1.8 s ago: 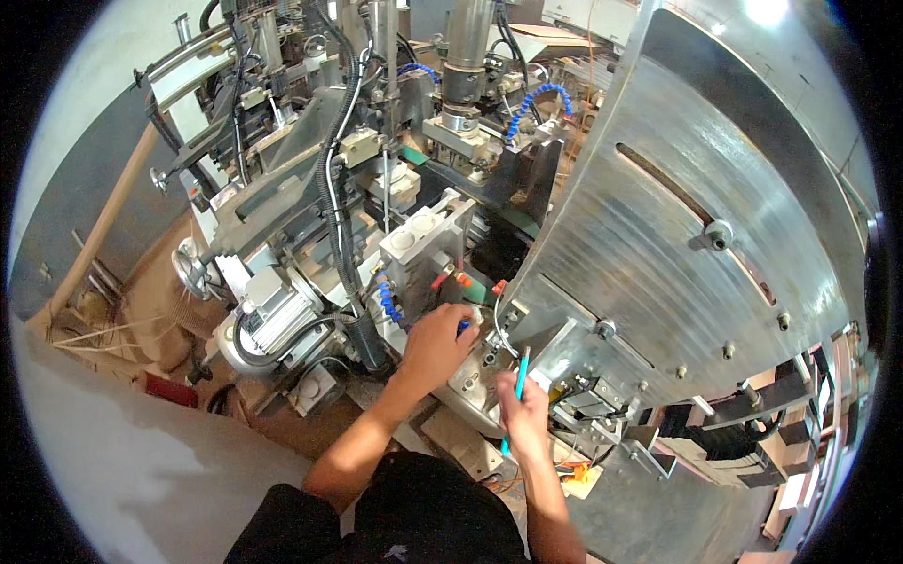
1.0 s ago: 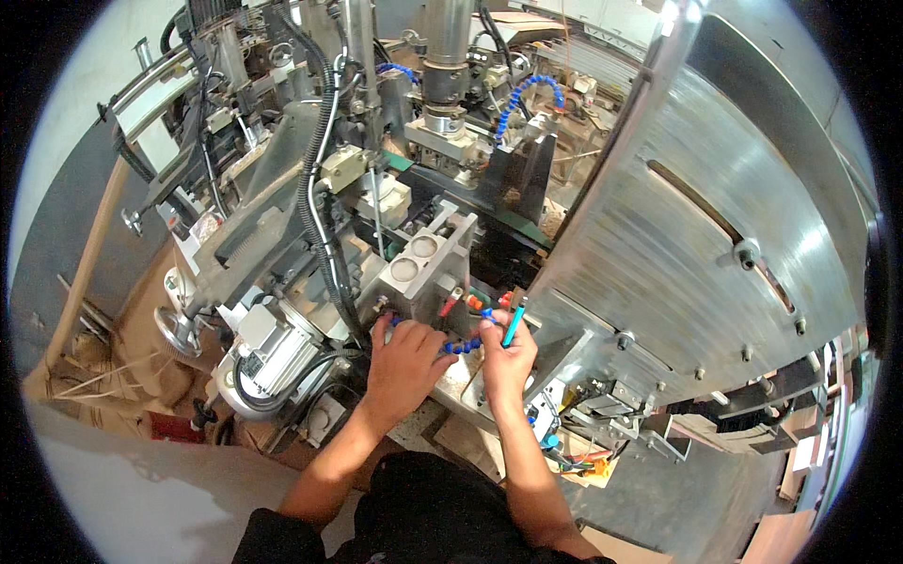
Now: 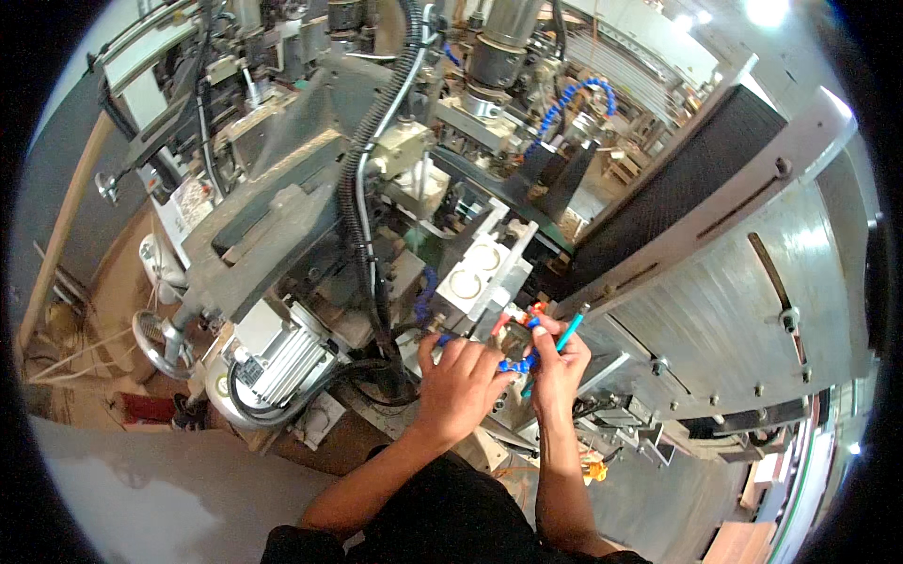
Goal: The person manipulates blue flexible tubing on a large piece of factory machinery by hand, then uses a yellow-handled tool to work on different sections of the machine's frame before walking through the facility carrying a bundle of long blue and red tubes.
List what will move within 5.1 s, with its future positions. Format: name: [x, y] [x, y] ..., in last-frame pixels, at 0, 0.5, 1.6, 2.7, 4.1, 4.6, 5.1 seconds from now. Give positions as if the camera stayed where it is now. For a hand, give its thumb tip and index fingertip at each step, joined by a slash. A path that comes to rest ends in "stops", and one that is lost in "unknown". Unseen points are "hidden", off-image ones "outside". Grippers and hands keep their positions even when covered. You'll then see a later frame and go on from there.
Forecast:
teal tube piece with metal tip: [555, 351] [551, 359] [538, 368] [532, 361] [498, 404] [502, 423] [491, 419]
blue segmented flexible hose: [495, 365] [492, 372] [492, 371] [489, 369] [505, 412] [459, 406] [450, 390]
metal valve fitting with red lever and orange connector: [515, 313] [515, 313] [515, 313] [515, 313] [562, 385] [473, 397] [523, 355]
left hand: [512, 380]/[499, 362] [508, 386]/[499, 367] [509, 386]/[497, 366] [495, 372]/[490, 347] [540, 385]/[523, 377] [473, 405]/[467, 385] [528, 349]/[510, 351]
right hand: [538, 328]/[535, 320] [536, 336]/[533, 328] [545, 338]/[523, 349] [541, 335]/[513, 339] [511, 380]/[495, 380] [515, 399]/[498, 391] [512, 391]/[489, 383]

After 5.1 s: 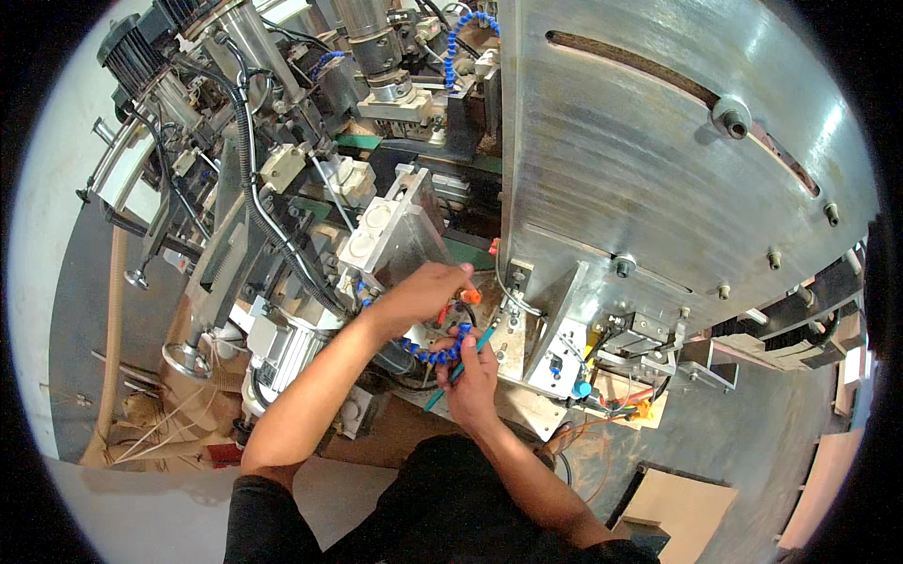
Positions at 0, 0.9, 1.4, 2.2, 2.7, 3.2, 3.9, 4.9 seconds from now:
teal tube piece with metal tip: [460, 368] [466, 351] [466, 346] [459, 342] [457, 347] [456, 341] [464, 327] [554, 440]
metal valve fitting with red lever and orange connector: [463, 295] [465, 281] [470, 296] [459, 277] [454, 307] hidden hidden [447, 298]
left hand: [476, 289]/[468, 297] [477, 278]/[469, 265] [480, 275]/[477, 270] [467, 259]/[462, 249] [470, 268]/[454, 276] [470, 264]/[453, 273] [463, 256]/[447, 268] [468, 257]/[460, 270]
right hand: [472, 335]/[453, 333] [469, 321]/[451, 322] [465, 317]/[449, 323] [461, 310]/[444, 319] [456, 326]/[437, 330] [457, 314]/[437, 325] [454, 300]/[447, 309] [576, 422]/[558, 425]

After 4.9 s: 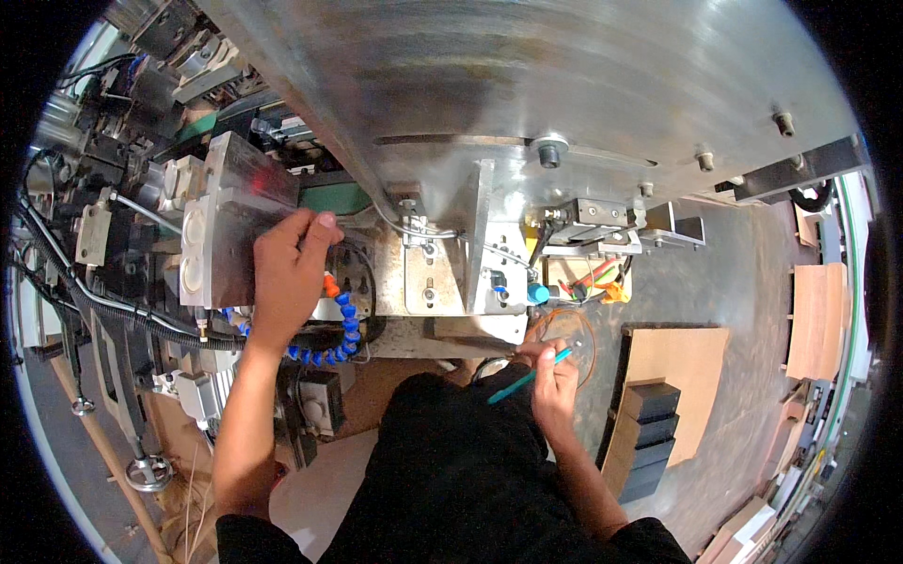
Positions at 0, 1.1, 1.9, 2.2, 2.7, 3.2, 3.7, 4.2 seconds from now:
teal tube piece with metal tip: [529, 376] [447, 329] [392, 259] stops
left hand: [329, 215]/[329, 231] [338, 219]/[334, 231] [351, 223]/[342, 223] [355, 229]/[342, 230] [357, 234]/[347, 222] [348, 202]/[343, 239] [333, 196]/[330, 228] [320, 199]/[328, 236]
right hand: [546, 346]/[527, 352] [457, 355]/[455, 342] [371, 301]/[357, 314] [372, 315]/[332, 311] [367, 298]/[339, 316] [360, 298]/[335, 322] [349, 273]/[329, 310] [353, 280]/[333, 319]

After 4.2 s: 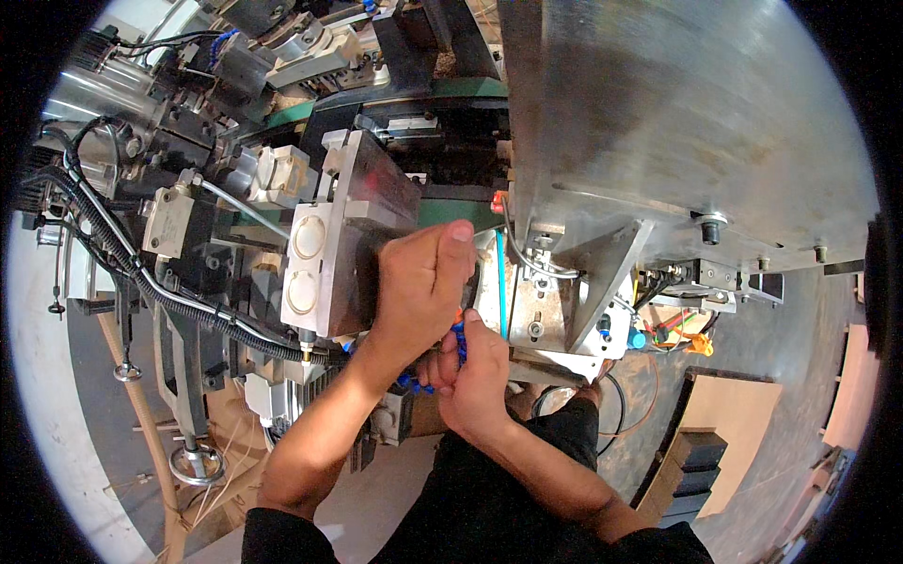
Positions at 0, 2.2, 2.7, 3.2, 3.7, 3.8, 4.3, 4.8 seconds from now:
blue segmented flexible hose: [406, 379] [414, 446] [399, 430] [347, 434] [327, 433] [325, 435] [325, 432] [311, 438]
metal valve fitting with red lever and orange connector: hidden [479, 307] [509, 327] [468, 431] [419, 453] [421, 452] [417, 457] [423, 447]
left hand: [463, 226]/[460, 264] [426, 334]/[396, 300] [416, 391]/[437, 382] [341, 425]/[366, 421] [327, 421]/[348, 425] [325, 422]/[350, 430] [331, 419]/[352, 434] [325, 422]/[347, 440]
right hand: [475, 311]/[447, 349] [486, 325]/[463, 294] [509, 349]/[491, 307] [445, 418]/[446, 415] [399, 438]/[399, 435] [399, 440]/[401, 438] [414, 460]/[404, 460] [413, 444]/[413, 441]

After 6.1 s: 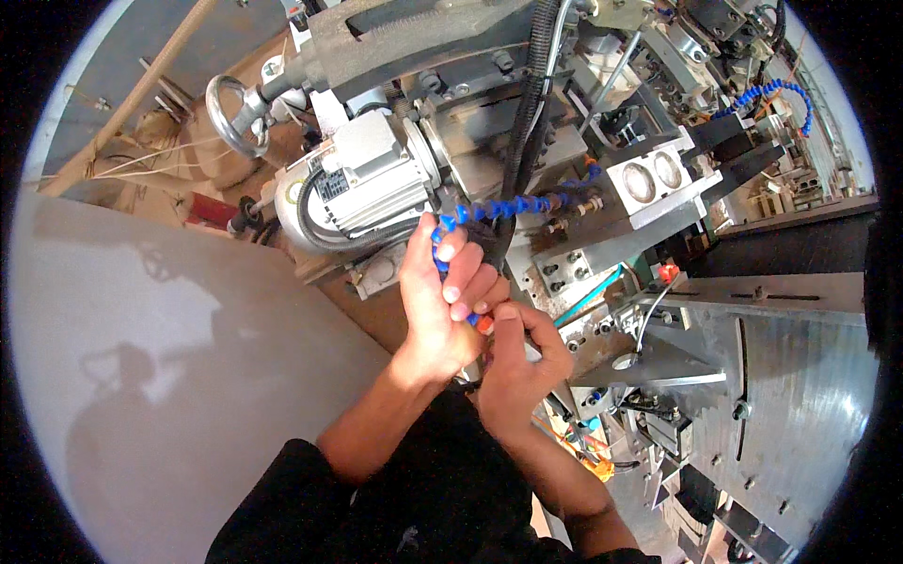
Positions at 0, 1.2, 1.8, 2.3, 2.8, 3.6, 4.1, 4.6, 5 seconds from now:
blue segmented flexible hose: [449, 223] [548, 326] [551, 308] [565, 313] [569, 307] [585, 304] [588, 307] [597, 309] [591, 313]
metal valve fitting with red lever and orange connector: [504, 333] [605, 307] [602, 271] [607, 273] [608, 270] [624, 272] stops
left hand: [426, 220]/[445, 265] [530, 302]/[545, 320] [574, 302]/[577, 303] [585, 305]/[586, 303] [591, 318]/[592, 311] [595, 333]/[598, 324] [522, 299]/[524, 307] [585, 171]/[599, 151] [568, 155]/[602, 146]
right hand: [505, 314]/[502, 314] [601, 302]/[604, 291] [616, 246]/[606, 247] [601, 273]/[597, 266] [601, 288]/[602, 269] [609, 294]/[610, 266] [604, 291]/[615, 270] [598, 292]/[607, 273] [592, 286]/[600, 265]

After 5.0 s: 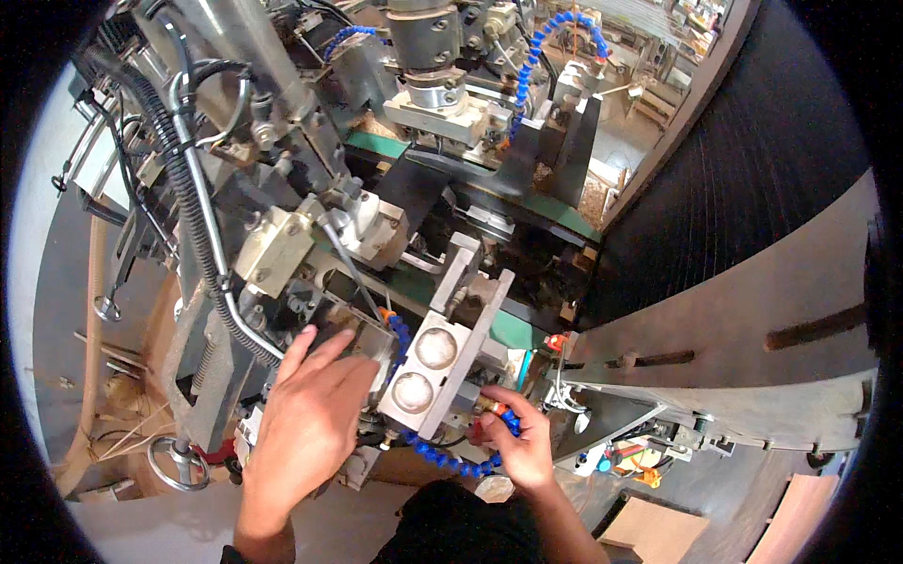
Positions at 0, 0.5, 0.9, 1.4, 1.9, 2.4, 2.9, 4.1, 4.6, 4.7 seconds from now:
left hand: [356, 394]/[373, 366] [349, 396]/[363, 377] [350, 393]/[364, 373] [383, 469]/[390, 466] [498, 435]/[481, 421] [493, 422]/[479, 412] [484, 420]/[473, 410] [478, 428]/[478, 416] [454, 416]/[479, 410] [447, 415]/[479, 410]
right hand: [486, 417]/[484, 392] [497, 426]/[494, 401] [541, 450]/[513, 427] [525, 414]/[526, 396] [527, 415]/[539, 368] [496, 390]/[482, 337] [494, 393]/[481, 341] [510, 419]/[519, 387] [476, 428]/[495, 418] [472, 429]/[494, 420]

